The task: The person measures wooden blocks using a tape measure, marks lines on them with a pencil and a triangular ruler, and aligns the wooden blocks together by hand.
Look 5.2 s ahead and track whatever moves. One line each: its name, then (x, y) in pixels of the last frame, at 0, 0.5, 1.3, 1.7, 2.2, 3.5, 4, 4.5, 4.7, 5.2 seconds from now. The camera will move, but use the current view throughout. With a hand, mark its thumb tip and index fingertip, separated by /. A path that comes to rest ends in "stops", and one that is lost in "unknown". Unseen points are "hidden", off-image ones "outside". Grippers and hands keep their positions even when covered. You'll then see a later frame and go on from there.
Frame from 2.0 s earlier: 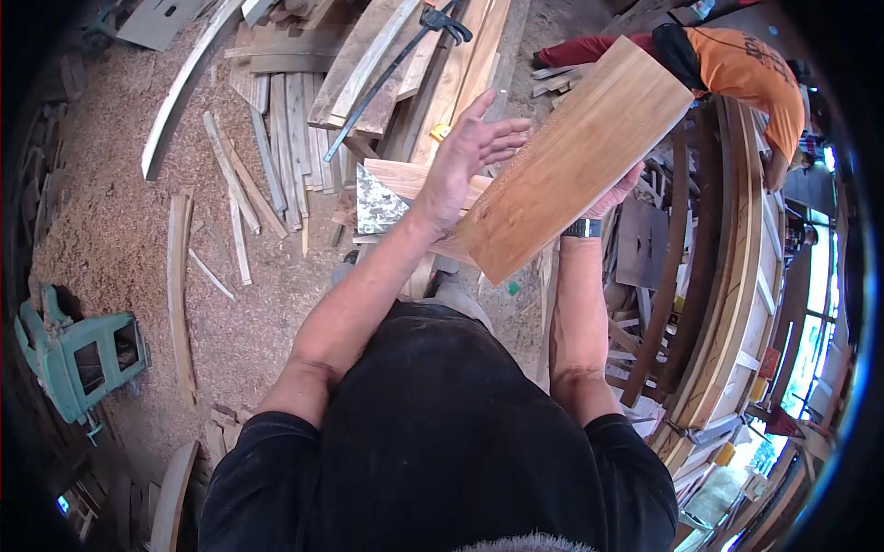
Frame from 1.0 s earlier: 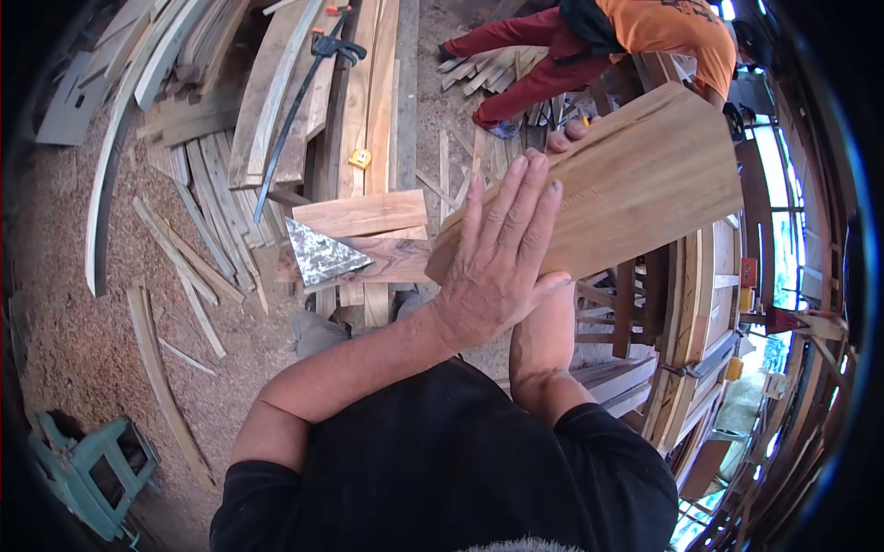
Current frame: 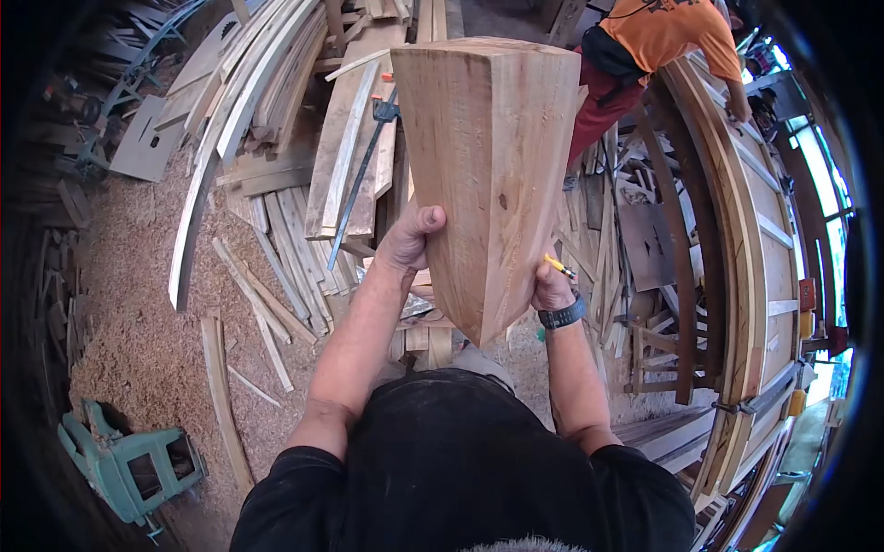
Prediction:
thick wooden block: (486, 179) (500, 157) (442, 176) (459, 183) (455, 195) (434, 205) (432, 213) (429, 207) (429, 202) (404, 198)
yellow pencil: (558, 265) (545, 261) (517, 232) (532, 252) (508, 239) (513, 242) (511, 247) (509, 238) (505, 235) (486, 234)
left hand: (435, 210)/(467, 171) (457, 202)/(455, 130) (442, 191)/(432, 154) (461, 200)/(427, 153) (457, 207)/(433, 167) (430, 215)/(424, 181) (430, 218)/(421, 187) (428, 221)/(404, 180) (433, 216)/(396, 178) (417, 213)/(366, 179)
right hand: (543, 264)/(512, 219) (511, 249)/(507, 203) (531, 214)/(502, 197) (522, 212)/(505, 197) (483, 233)/(492, 196) (483, 240)/(493, 196) (478, 238)/(489, 198) (477, 237)/(483, 195) (473, 228)/(474, 190) (450, 221)/(448, 190)

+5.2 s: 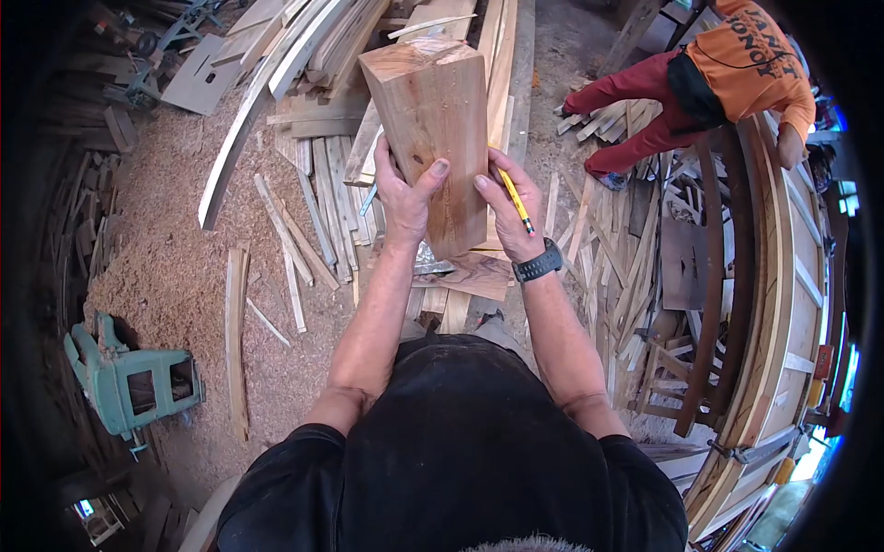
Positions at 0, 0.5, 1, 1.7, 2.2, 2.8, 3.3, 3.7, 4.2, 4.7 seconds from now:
thick wooden block: (437, 145) (429, 144) (430, 151) (438, 159) (445, 168) (451, 176) (459, 184) (457, 179) stops
yellow pencil: (514, 196) (518, 169) (528, 145) (512, 148) (481, 156) (473, 155) (485, 181) (489, 178) stops
left hand: (445, 158)/(403, 123) (437, 159)/(392, 129) (436, 161)/(396, 134) (441, 168)/(401, 142) (449, 165)/(407, 148) (455, 170)/(415, 152) (459, 177)/(424, 162) (459, 177)/(418, 162) stops
right hand: (479, 176)/(483, 146) (537, 148)/(496, 130) (534, 127)/(505, 107) (515, 129)/(488, 115) (471, 143)/(456, 129) (461, 137)/(450, 125) (467, 163)/(456, 157) (471, 161)/(460, 158) stops

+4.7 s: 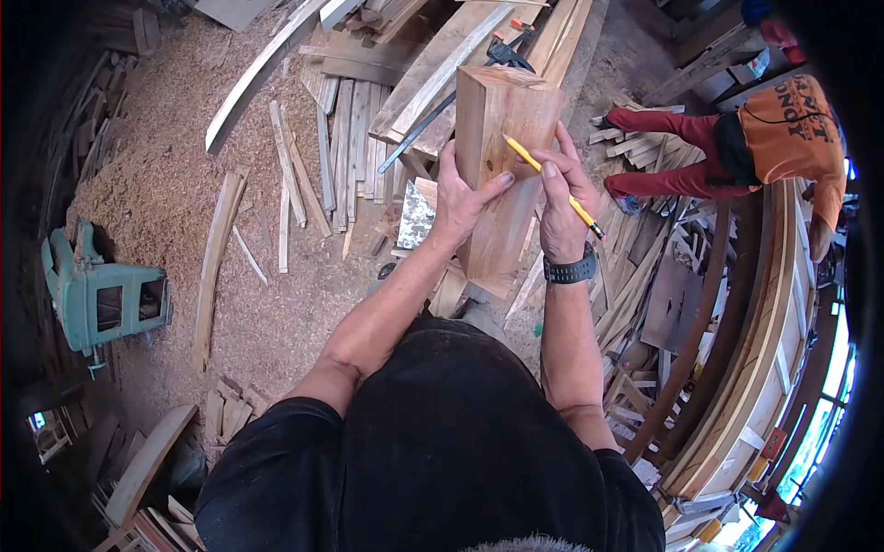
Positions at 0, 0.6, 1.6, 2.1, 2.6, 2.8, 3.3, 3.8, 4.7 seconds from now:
thick wooden block: (506, 168) (498, 153) (505, 151) (507, 151) (503, 148) (503, 148) (502, 149) (470, 171) (449, 198)
yellow pencil: (552, 185) (558, 213) (538, 216) (537, 214) (535, 212) (537, 214) (540, 214) (606, 167) (567, 152)
left hand: (512, 176)/(465, 137) (508, 183)/(449, 130) (509, 187)/(451, 130) (507, 185)/(452, 131) (509, 186)/(452, 129) (509, 185)/(452, 127) (504, 186)/(449, 128) (463, 201)/(459, 155) (406, 193)/(443, 168)
right hand: (543, 163)/(530, 152) (560, 199)/(537, 164) (523, 207)/(520, 168) unknown

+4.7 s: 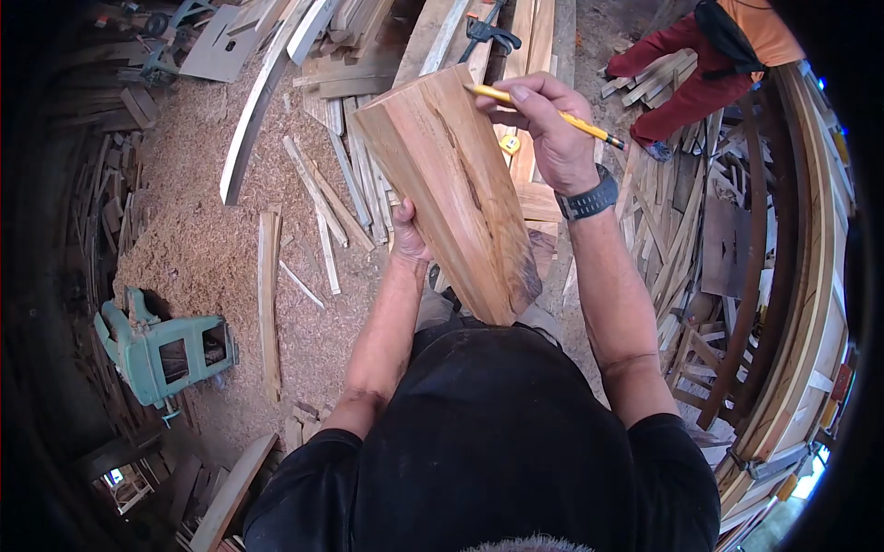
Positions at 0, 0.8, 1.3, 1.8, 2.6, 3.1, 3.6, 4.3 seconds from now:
thick wooden block: (453, 193) (456, 189) (469, 162) (483, 151) (542, 222) (551, 245) (550, 247) (595, 231)
yellow pencil: (546, 115) (580, 184) (574, 212) (576, 196) (595, 231) (596, 250) hidden hidden
left hand: (406, 200)/(442, 164) (419, 189)/(447, 164) (463, 178)/(444, 141) (492, 171)/(436, 136) (539, 197)/(526, 193) (545, 220)/(539, 220) (544, 229)/(531, 221) (577, 282)/(579, 229)
right hand: (523, 88)/(499, 85) (576, 156)/(551, 143) (542, 158)/(519, 147) (548, 143)/(525, 133) (572, 200)/(569, 191) (570, 229)/(564, 225) (580, 232)/(558, 234) (615, 236)/(569, 215)

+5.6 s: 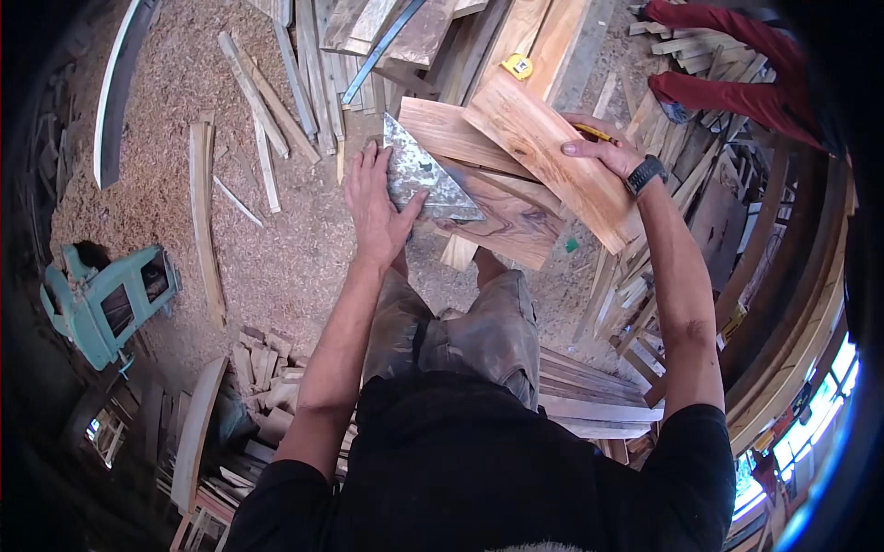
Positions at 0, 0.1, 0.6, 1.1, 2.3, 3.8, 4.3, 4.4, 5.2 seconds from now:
thick wooden block: (555, 159) (545, 156) (520, 153) (521, 145) (523, 137) stops
yellow pencil: (594, 132) (578, 127) (555, 124) (573, 116) (593, 196) (489, 217) (568, 223) (569, 228) (601, 203)
yellow tape measure: (517, 65) (517, 65) (517, 65) (517, 65) (555, 170) (472, 212) (555, 218) (553, 220) (586, 195)
left hand: (424, 189)/(387, 144) (424, 189)/(388, 144) (425, 191)/(391, 146) (420, 189)/(392, 148) (431, 198)/(434, 177) (468, 195)/(468, 195) (394, 105)/(391, 108) (386, 106)/(384, 108) (431, 82)/(424, 80)
right hand: (567, 144)/(561, 114) (554, 142)/(547, 111) (527, 139)/(521, 112) (537, 103)/(533, 109) (544, 186)/(556, 151) (473, 212)/(477, 180) (552, 221)/(549, 198) (551, 224)/(551, 203) (581, 192)/(587, 182)

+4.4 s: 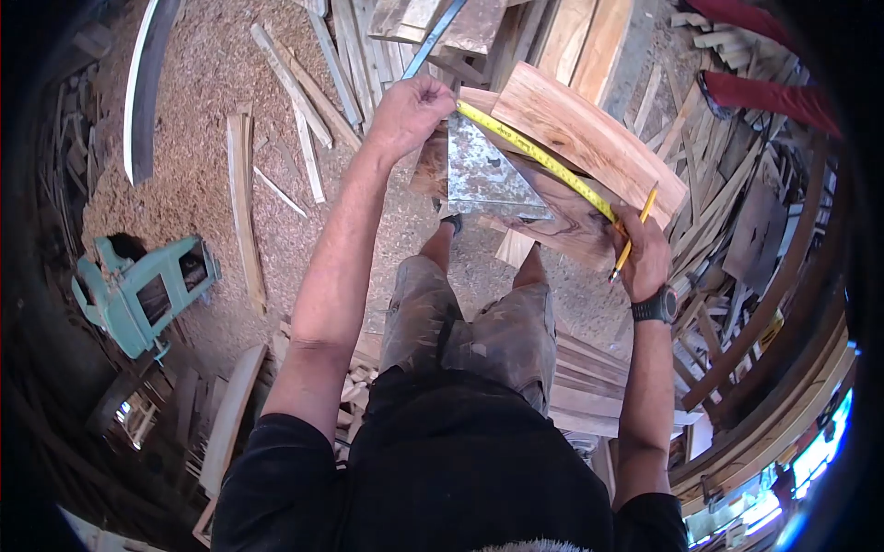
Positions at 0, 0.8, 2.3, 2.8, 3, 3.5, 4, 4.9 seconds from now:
yellow pencil: (634, 232) (663, 207) (688, 190) (640, 137) stops
yellow tape measure: (620, 224) (651, 198) (672, 181) (681, 187) stops
left hand: (449, 97)/(445, 99) (495, 73)/(486, 70) (642, 212)/(652, 163) (648, 212)/(658, 165) (653, 210)/(660, 159) stops
right hand: (615, 227)/(617, 204) (645, 194)/(651, 185) (670, 166)/(681, 150) (630, 109)/(611, 99) (624, 103)/(608, 98) (609, 100)/(605, 106) stops

